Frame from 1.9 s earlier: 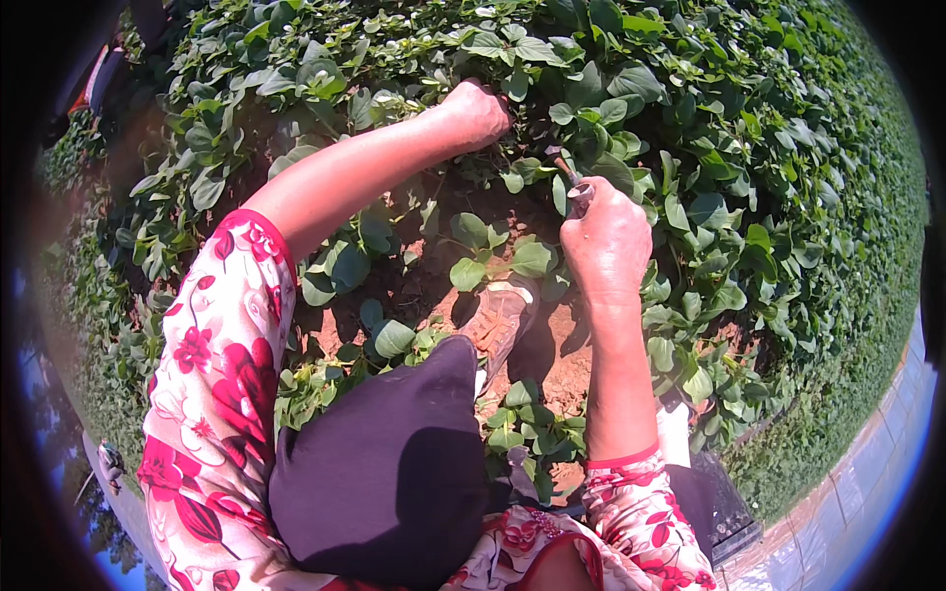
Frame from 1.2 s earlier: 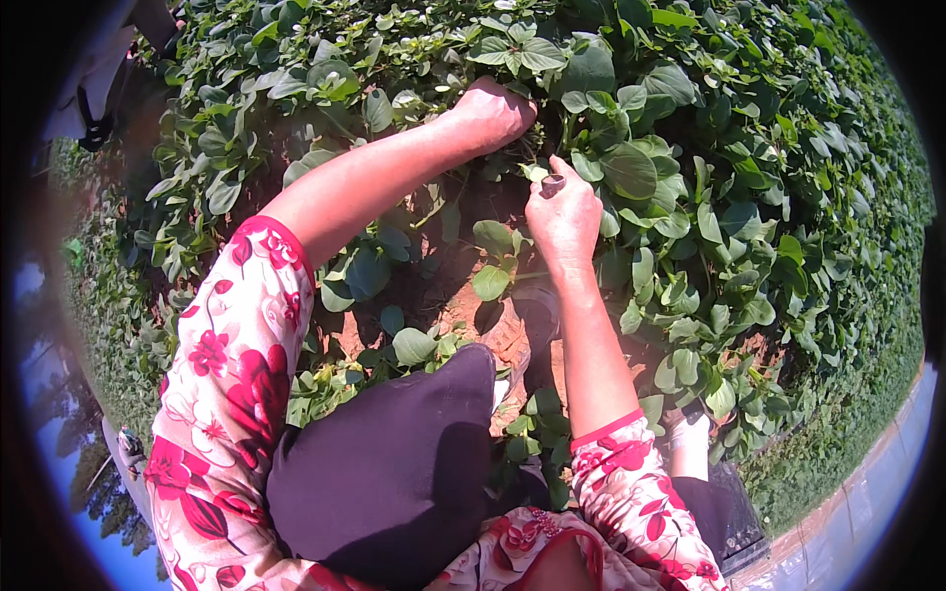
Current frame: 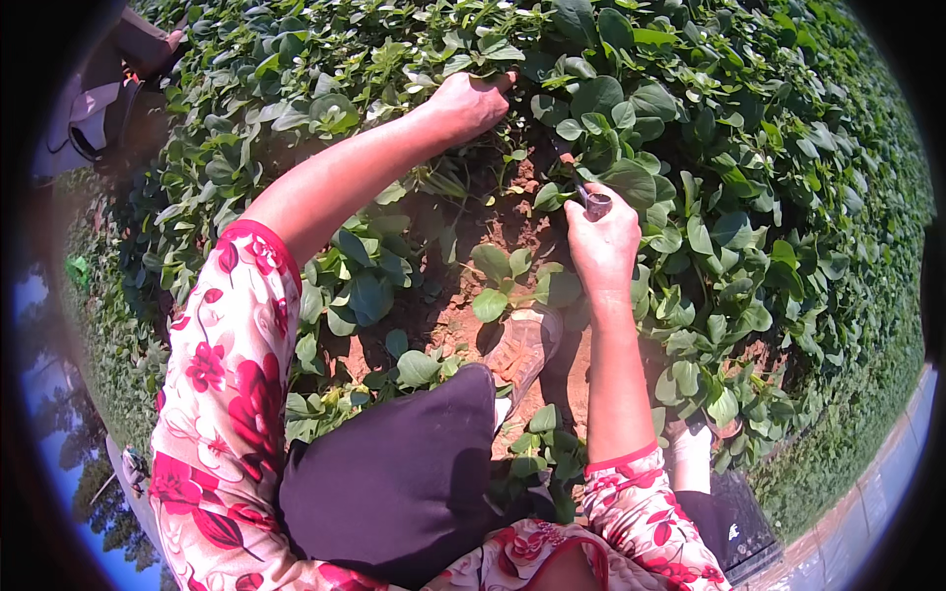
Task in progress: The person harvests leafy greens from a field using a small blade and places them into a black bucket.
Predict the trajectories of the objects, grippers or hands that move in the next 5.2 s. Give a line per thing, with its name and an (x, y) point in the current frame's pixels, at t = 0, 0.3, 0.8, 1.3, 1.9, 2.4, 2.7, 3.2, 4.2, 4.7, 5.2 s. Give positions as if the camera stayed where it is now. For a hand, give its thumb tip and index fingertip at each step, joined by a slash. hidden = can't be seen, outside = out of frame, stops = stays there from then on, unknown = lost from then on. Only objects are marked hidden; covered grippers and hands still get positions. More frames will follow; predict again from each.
small metal hand blade: (582, 186) (554, 178) (549, 140) (589, 177) (566, 113) (552, 128) (561, 167) (565, 168) (522, 138) (527, 144) (541, 143)
bunch of small-leaved greens: (480, 62) (522, 56) (503, 48) (501, 51) (497, 46) (495, 50) (479, 55) (460, 65) (423, 85) (488, 31) (470, 27)
left hand: (492, 108)/(507, 97) (542, 132)/(563, 105) (516, 107)/(514, 95) (514, 95)/(508, 93) (516, 101)/(509, 96) (509, 100)/(502, 97) (501, 101)/(498, 102) (490, 101)/(487, 97) (430, 121)/(434, 116) (505, 65)/(528, 55) (478, 82)/(492, 39)
right hand: (573, 202)/(587, 187) (539, 194)/(557, 176) (545, 147)/(547, 147) (582, 189)/(590, 176) (556, 124)/(559, 124) (545, 143)/(550, 142) (555, 166)/(561, 165) (555, 174)/(567, 164) (523, 153)/(525, 130) (522, 149)/(528, 133) (536, 136)/(543, 143)

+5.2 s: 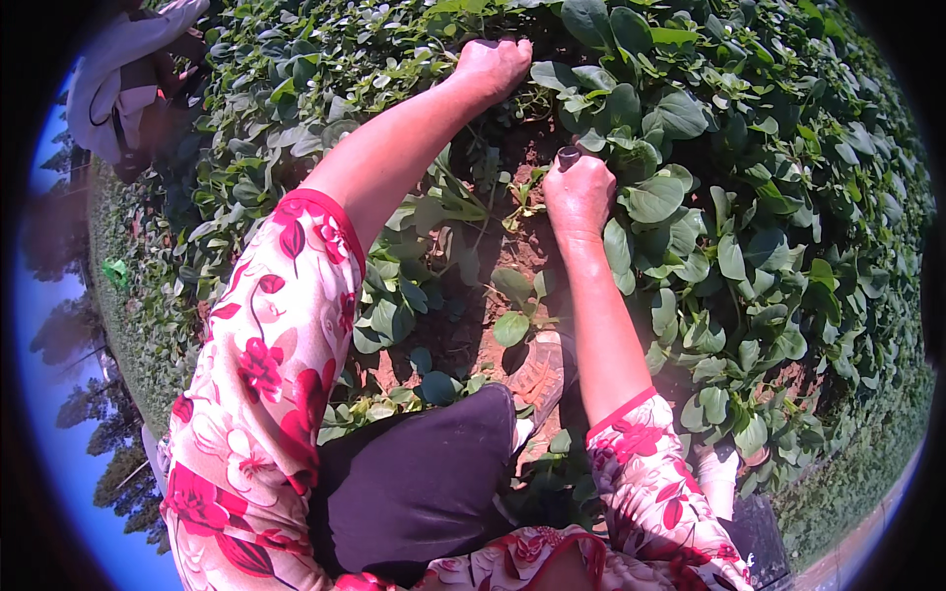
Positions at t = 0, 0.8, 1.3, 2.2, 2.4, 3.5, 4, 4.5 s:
small metal hand blade: (568, 157) (584, 96) (545, 122) (516, 139) (527, 156) (489, 110) (502, 92) (533, 173)
bunch of small-leaved greens: (488, 35) (455, 61) (471, 59) (464, 89) (437, 98) (442, 60) (457, 55) (419, 81)
left hand: (502, 92)/(513, 46) (478, 85)/(485, 73) (473, 83)/(489, 70) (471, 122)/(475, 106) (441, 127)/(448, 122) (454, 95)/(450, 86) (454, 68)/(460, 47) (436, 117)/(433, 105)
right hand: (562, 150)/(570, 156) (576, 107)/(592, 109) (534, 134)/(541, 114) (527, 158)/(521, 129) (539, 189)/(532, 156) (498, 128)/(498, 114) (504, 110)/(502, 99) (552, 212)/(552, 184)

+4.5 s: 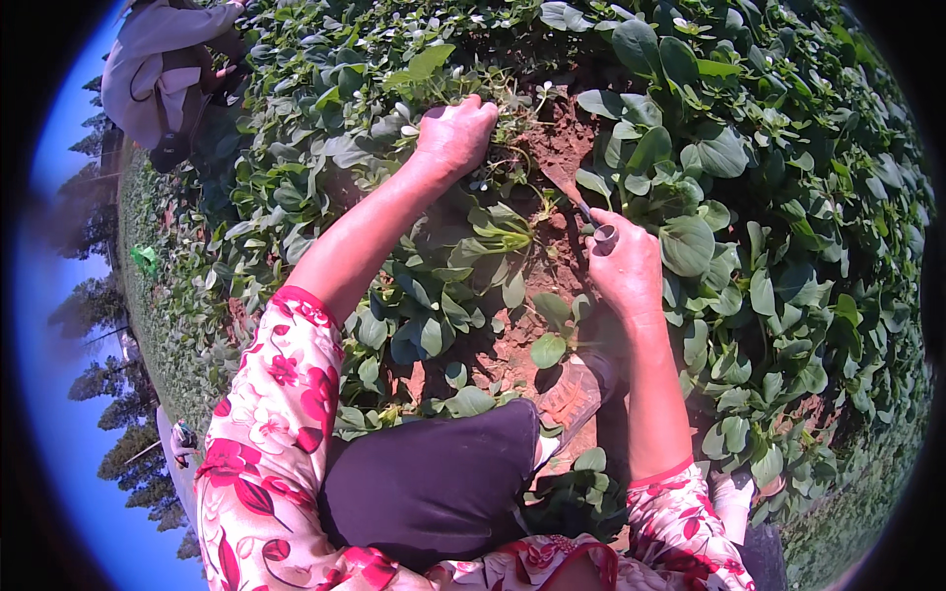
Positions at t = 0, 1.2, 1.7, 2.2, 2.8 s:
small metal hand blade: (576, 198) (537, 197) (557, 181) (553, 210) (553, 167)
bunch of small-leaved greens: (466, 98) (443, 127) (394, 128) (459, 140) (512, 124)
left hand: (482, 135)/(478, 123) (451, 161)/(451, 148) (394, 137)/(392, 120) (430, 133)/(455, 95) (489, 135)/(489, 116)
right hand: (593, 237)/(594, 210) (548, 222)/(541, 196) (582, 226)/(583, 201) (575, 246)/(565, 219) (551, 182)/(542, 157)

